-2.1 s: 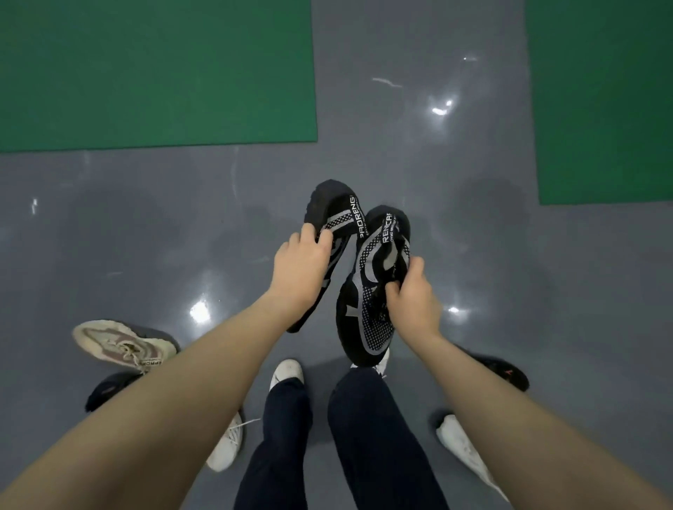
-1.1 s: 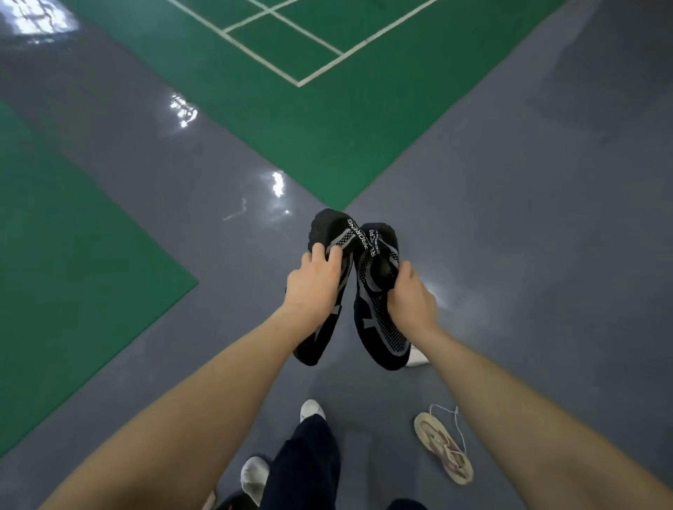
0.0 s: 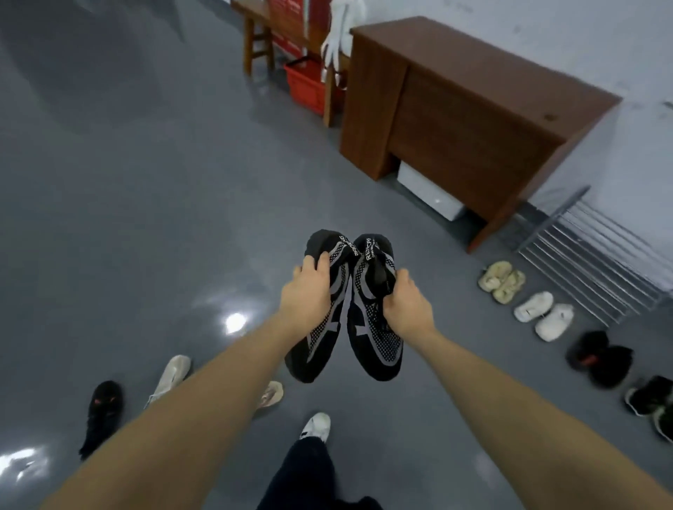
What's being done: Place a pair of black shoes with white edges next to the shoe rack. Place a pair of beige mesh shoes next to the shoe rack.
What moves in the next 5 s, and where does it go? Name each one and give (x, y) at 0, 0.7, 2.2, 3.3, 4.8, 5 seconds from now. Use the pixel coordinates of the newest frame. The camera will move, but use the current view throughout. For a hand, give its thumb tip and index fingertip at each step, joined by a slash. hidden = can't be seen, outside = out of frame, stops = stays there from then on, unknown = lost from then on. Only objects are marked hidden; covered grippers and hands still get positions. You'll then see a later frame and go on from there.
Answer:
black mesh shoe with white trim: (322, 305) (408, 236) (521, 237) (465, 301) (469, 295) (469, 295)
black mesh shoe with white trim: (374, 306) (448, 243) (552, 244) (484, 309) stops
left hand: (316, 286)/(322, 246) (406, 221)/(419, 197) (524, 226)/(531, 221) (466, 293)/(471, 289) (483, 191)/(479, 192) (487, 186)/(482, 187)
right hand: (396, 295)/(394, 287) (468, 255)/(470, 249) (560, 256)/(558, 255) (490, 316)/(490, 317) (508, 202)/(503, 203) (504, 202)/(503, 202)

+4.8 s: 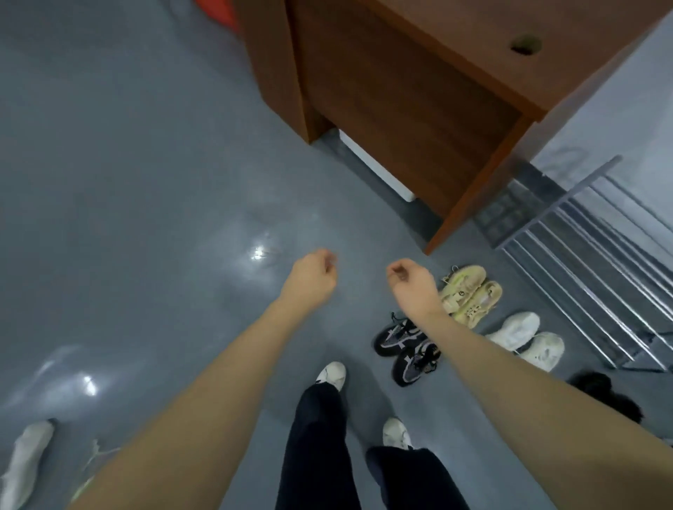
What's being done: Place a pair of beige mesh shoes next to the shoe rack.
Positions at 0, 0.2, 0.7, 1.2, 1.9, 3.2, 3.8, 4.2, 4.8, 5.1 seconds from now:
beige mesh shoe: (84, 489) (84, 489) (84, 489) (84, 489) (84, 489) (102, 494) outside outside outside outside
left hand: (328, 266)/(332, 259) (276, 309)/(283, 296) outside outside outside outside outside outside outside outside
right hand: (391, 274)/(385, 273) (355, 303)/(348, 307) outside outside outside (99, 491)/(100, 475) outside/(56, 509) outside outside outside

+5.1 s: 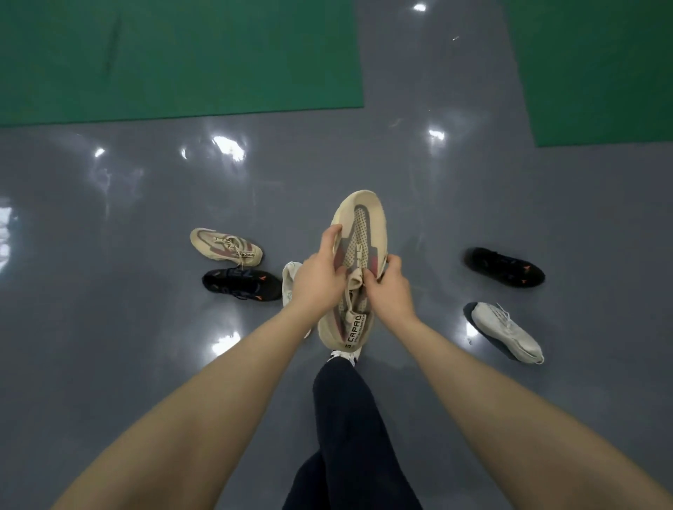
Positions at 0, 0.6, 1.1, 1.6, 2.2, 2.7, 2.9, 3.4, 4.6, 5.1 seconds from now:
beige mesh shoe: (354, 270) (284, 198) (250, 216) (254, 236) (254, 237) (252, 221) (265, 213) (347, 221) outside hidden
beige mesh shoe: (226, 247) (226, 247) (226, 247) (221, 245) (220, 241) (216, 214) (228, 210) (295, 200) outside hidden
left hand: (344, 265)/(341, 226) (278, 200)/(261, 169) (228, 217)/(224, 205) (229, 244)/(211, 245) (224, 240)/(216, 235) (219, 213)/(215, 199) (230, 204)/(230, 190) (305, 194)/(313, 164) outside unknown
right hand: (369, 269)/(377, 260) (302, 201)/(310, 194) (263, 216)/(269, 213) (263, 236)/(269, 234) (262, 236)/(269, 232) (265, 218)/(272, 212) (279, 209)/(288, 203) (366, 221)/(377, 217) outside unknown

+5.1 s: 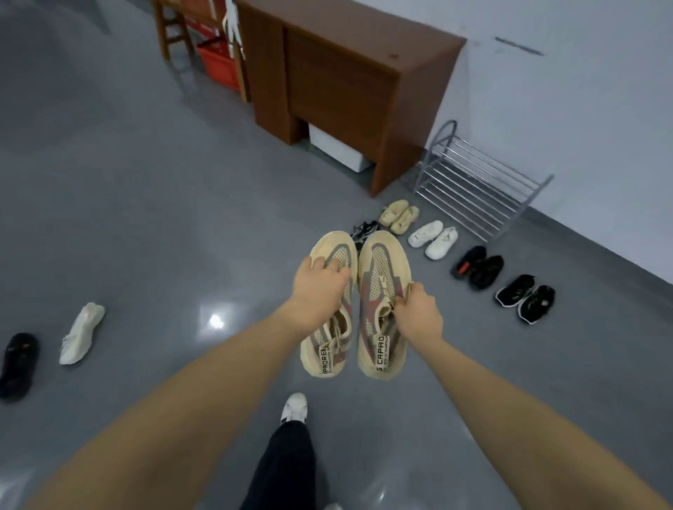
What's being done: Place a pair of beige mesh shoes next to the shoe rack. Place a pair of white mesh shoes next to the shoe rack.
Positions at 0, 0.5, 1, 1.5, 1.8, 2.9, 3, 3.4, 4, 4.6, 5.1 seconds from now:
beige mesh shoe: (383, 305) (418, 226) (447, 187) (462, 176) (450, 188) (413, 270) stops
beige mesh shoe: (329, 304) (374, 214) (410, 178) (429, 174) (422, 185) (399, 261) stops
left hand: (330, 292)/(337, 273) (381, 202)/(391, 189) (409, 170)/(424, 155) (431, 166)/(441, 157) (427, 177)/(434, 172) (400, 256)/(406, 254) (403, 255)/(407, 253) (409, 236)/(412, 234) (398, 161)/(397, 163) (363, 130)/(358, 131) (276, 167)/(267, 169)
right hand: (401, 296)/(407, 298) (437, 219)/(440, 225) (464, 184)/(468, 187) (473, 175)/(477, 176) (462, 187)/(464, 190) (419, 274)/(424, 275) (417, 270)/(420, 272) (424, 251)/(427, 250) (422, 175)/(420, 177) (387, 138)/(384, 139) (299, 159)/(293, 163)

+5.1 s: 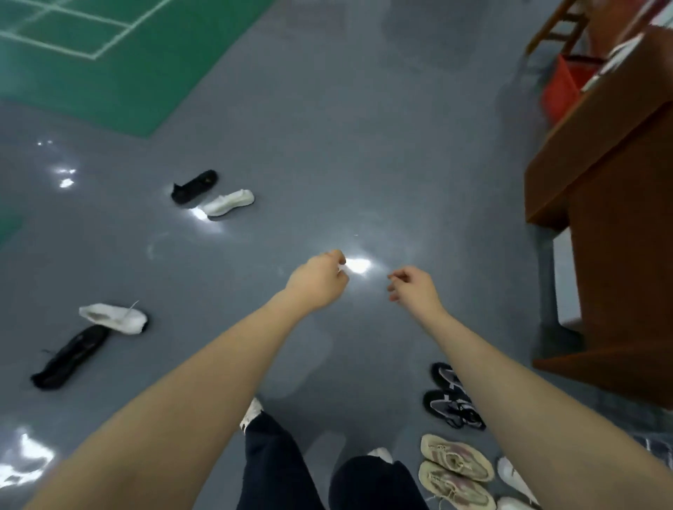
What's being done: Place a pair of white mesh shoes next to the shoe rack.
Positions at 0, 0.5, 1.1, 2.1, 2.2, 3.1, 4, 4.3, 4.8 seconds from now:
white mesh shoe: (114, 318) (114, 318) (114, 318) (114, 318) (114, 318) (112, 316) (82, 218) (98, 185) (115, 163)
left hand: (333, 270)/(336, 259) (87, 244)/(95, 236) outside outside outside (101, 320)/(95, 318) (67, 224)/(69, 220) (84, 194)/(83, 189) (98, 164)/(102, 161)
right hand: (393, 282)/(383, 278) (159, 229)/(151, 232) (33, 223)/(30, 228) (5, 265)/(7, 269) (25, 274)/(28, 278) (112, 305)/(112, 304) (89, 206)/(91, 206) (104, 175)/(106, 175) (126, 153)/(130, 153)

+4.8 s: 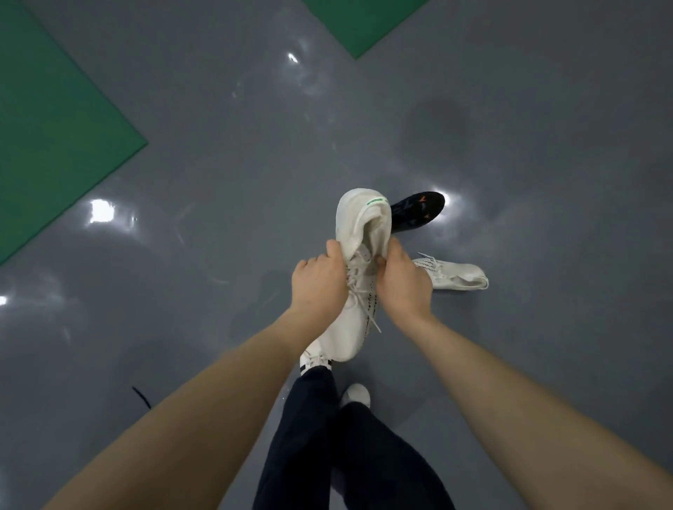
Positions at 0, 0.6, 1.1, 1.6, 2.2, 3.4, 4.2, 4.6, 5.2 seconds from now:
white mesh shoe: (355, 274) (384, 275) (389, 278) (389, 275) (426, 241) outside outside outside outside
white mesh shoe: (450, 274) (450, 274) (444, 274) (448, 280) (509, 246) outside hidden hidden hidden
left hand: (324, 269)/(333, 256) (373, 263)/(374, 253) (386, 274)/(387, 267) (391, 271)/(391, 264) (443, 240)/(440, 223) outside unknown
right hand: (387, 258)/(389, 246) (412, 250)/(420, 247) (431, 267)/(438, 256) (447, 264)/(447, 260) (544, 234)/(540, 225) unknown

